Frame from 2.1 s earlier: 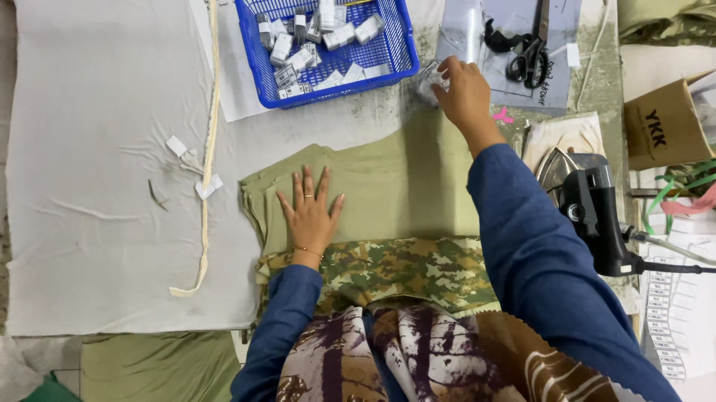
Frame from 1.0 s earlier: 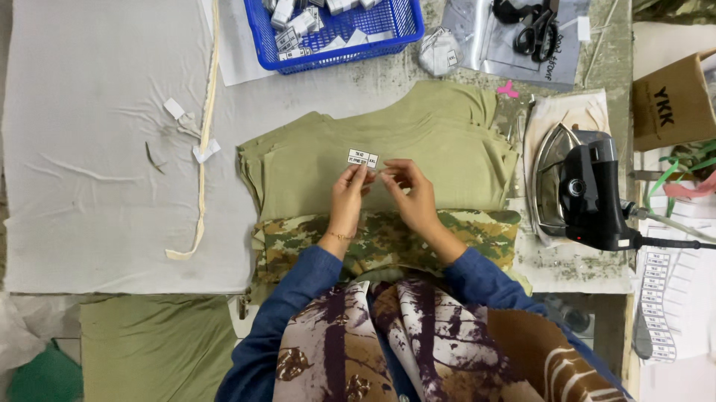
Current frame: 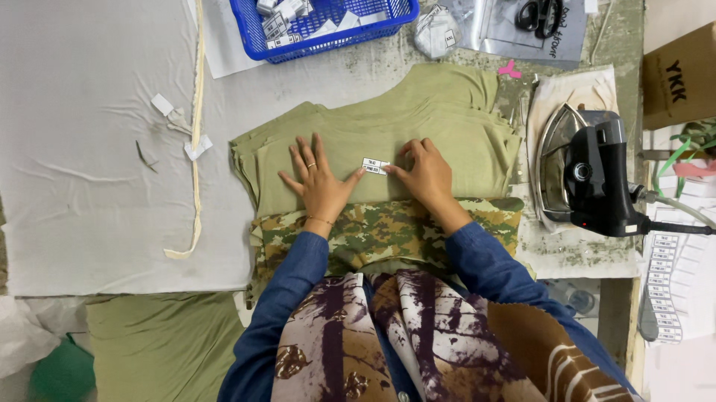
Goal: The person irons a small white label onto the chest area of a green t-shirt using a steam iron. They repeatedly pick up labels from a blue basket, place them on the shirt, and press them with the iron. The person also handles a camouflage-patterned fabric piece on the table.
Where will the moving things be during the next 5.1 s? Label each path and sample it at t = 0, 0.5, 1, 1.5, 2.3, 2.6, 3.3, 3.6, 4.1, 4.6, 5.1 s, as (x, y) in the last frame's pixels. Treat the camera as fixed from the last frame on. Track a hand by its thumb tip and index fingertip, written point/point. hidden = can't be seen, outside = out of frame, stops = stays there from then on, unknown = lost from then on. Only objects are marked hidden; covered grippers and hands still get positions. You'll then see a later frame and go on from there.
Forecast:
black steam iron: (588, 173) (588, 173) (588, 173) (583, 166) (513, 161) (588, 172) stops
green shirt with camouflage panel: (386, 232) (386, 232) (386, 232) (386, 232) (386, 232) (386, 232) (384, 232) (385, 230) (380, 161) (374, 163) (380, 159)
left hand: (359, 170)/(316, 135) (360, 172)/(316, 136) (360, 173)/(319, 135) (294, 153)/(264, 132) (264, 152)/(240, 136) (270, 152)/(250, 136) (369, 223)/(366, 222) (341, 232)/(339, 221) (312, 145)/(298, 138) (296, 136)/(284, 136) (331, 152)/(317, 124)
right hand: (385, 170)/(404, 156) (388, 169)/(406, 156) (384, 169)/(405, 159) (589, 119)/(617, 120) (491, 127)/(517, 114) (591, 131)/(624, 132) (404, 213)/(409, 210) (424, 228)/(424, 212) (450, 124)/(461, 129) (435, 110)/(445, 105) (462, 87)/(483, 59)

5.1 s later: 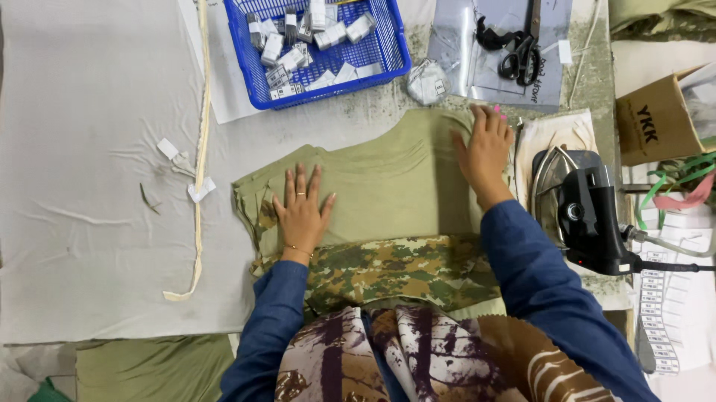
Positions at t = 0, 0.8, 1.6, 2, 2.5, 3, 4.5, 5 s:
black steam iron: (581, 211) (581, 211) (581, 211) (581, 211) (581, 211) (581, 211) (468, 200) (427, 205)
small white printed label: hidden (370, 181) (380, 223) (378, 216) (376, 210) stops
left hand: (332, 194)/(319, 167) (362, 195)/(368, 186) (384, 231)/(374, 232) (376, 217)/(372, 214) (354, 210)/(342, 192) (362, 211)/(321, 175) (289, 189)/(271, 172) (258, 195)/(265, 175)
right hand: (455, 132)/(473, 108) (385, 183)/(389, 184) (386, 224)/(388, 213) (385, 211)/(387, 198) (380, 206)/(381, 200) (390, 207)/(404, 192) (449, 199)/(468, 173) (397, 205)/(421, 184)

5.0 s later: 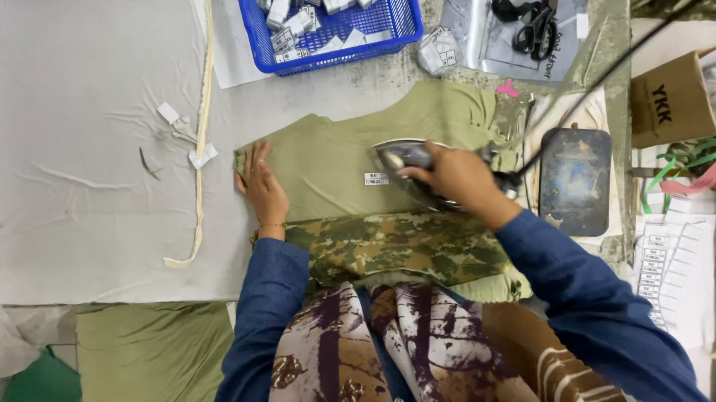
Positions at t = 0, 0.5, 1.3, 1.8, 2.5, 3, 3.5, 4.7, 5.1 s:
black steam iron: (434, 175) (582, 185) (588, 193) stops
small white printed label: hidden hidden hidden hidden hidden hidden (443, 32) (387, 192) (384, 181)
green shirt with camouflage panel: (388, 246) (388, 246) (389, 240) (386, 171) stops
left hand: (260, 163)/(268, 143) (274, 154)/(267, 141) (323, 253)/(333, 241) (316, 157)/(303, 155) (324, 163)/(302, 139) (347, 171)/(331, 141) (348, 171)/(332, 141) (382, 194)/(371, 157) (370, 181)/(338, 150)
right hand: (403, 175)/(428, 155) (573, 151)/(628, 140) (456, 245)/(445, 228) (455, 148)/(465, 147) (438, 155)/(461, 121) (444, 56)/(449, 43) (453, 38)/(457, 32) (396, 188)/(393, 179) (395, 180)/(406, 173)

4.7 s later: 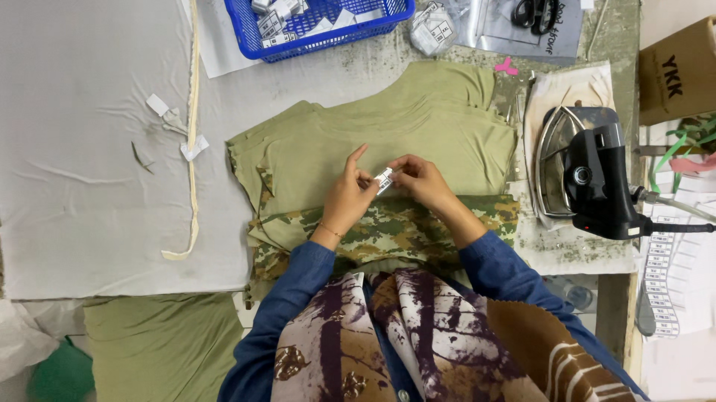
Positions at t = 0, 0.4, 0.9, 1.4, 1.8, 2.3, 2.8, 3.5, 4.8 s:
black steam iron: (588, 175) (588, 175) (588, 175) (588, 175) (588, 175) (586, 177) (426, 159) (586, 170) (591, 181)
green shirt with camouflage panel: (386, 231) (386, 231) (386, 231) (386, 231) (386, 231) (386, 231) (386, 231) (386, 231) (382, 167)
left hand: (377, 182)/(365, 145) (364, 169)/(331, 138) (367, 176)/(325, 137) (366, 175)/(324, 138) (365, 177)/(328, 139) (299, 157)/(276, 134) (281, 153)/(263, 135) (331, 190)/(312, 166) (291, 151)/(288, 149)
right hand: (392, 176)/(389, 167) (391, 168)/(402, 161) (389, 169)/(406, 162) (391, 170)/(407, 162) (391, 171)/(406, 163) (596, 123)/(639, 119) (391, 178)/(393, 153) (586, 123)/(616, 121) (470, 140)/(476, 132)

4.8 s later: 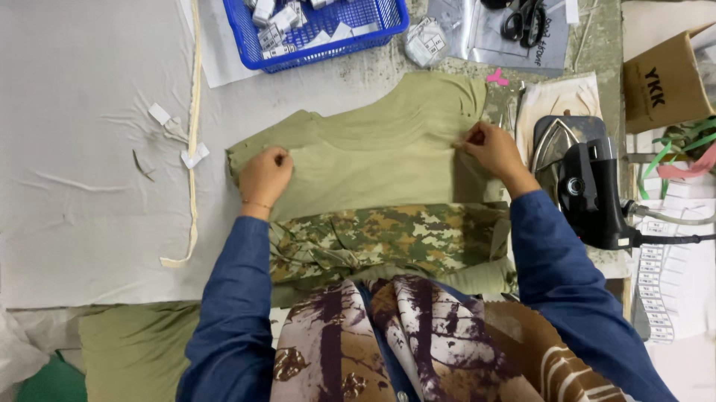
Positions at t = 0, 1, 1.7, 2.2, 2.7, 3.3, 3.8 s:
small white printed label: hidden hidden hidden hidden (456, 46) (360, 168) (381, 194)
left hand: (289, 160)/(287, 159) (305, 145)/(300, 147) (339, 171)/(328, 139) (337, 169)/(327, 137) (337, 170)/(328, 139) (363, 172)/(357, 152) (372, 196)/(356, 163)
right hand: (464, 148)/(469, 140) (459, 130)/(466, 128) (440, 62)/(439, 60) (431, 43)/(438, 34) (445, 34)/(447, 36) (491, 127)/(505, 118) (381, 192)/(380, 174)

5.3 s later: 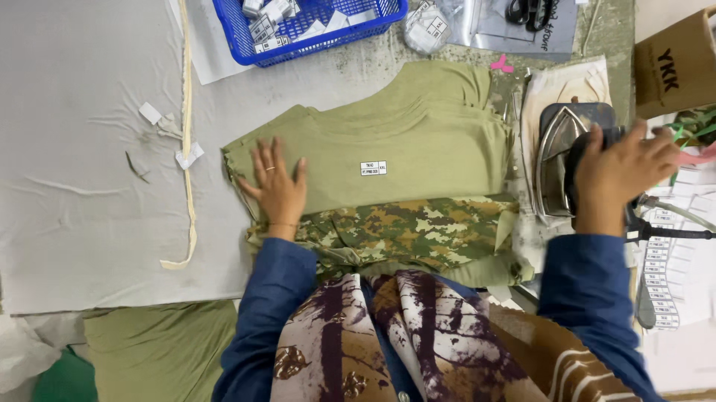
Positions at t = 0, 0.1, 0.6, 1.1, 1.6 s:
black steam iron: (586, 174) (588, 174) (363, 171) (567, 163) (593, 179)
left hand: (303, 158)/(274, 136) (291, 159)/(268, 137) (266, 160)/(250, 142) (356, 242)/(346, 233) (366, 232)/(356, 225)
right hand: (595, 125)/(640, 124) (598, 129)/(629, 139) (332, 193)/(327, 159) (563, 116)/(592, 114) (380, 231)/(387, 221)

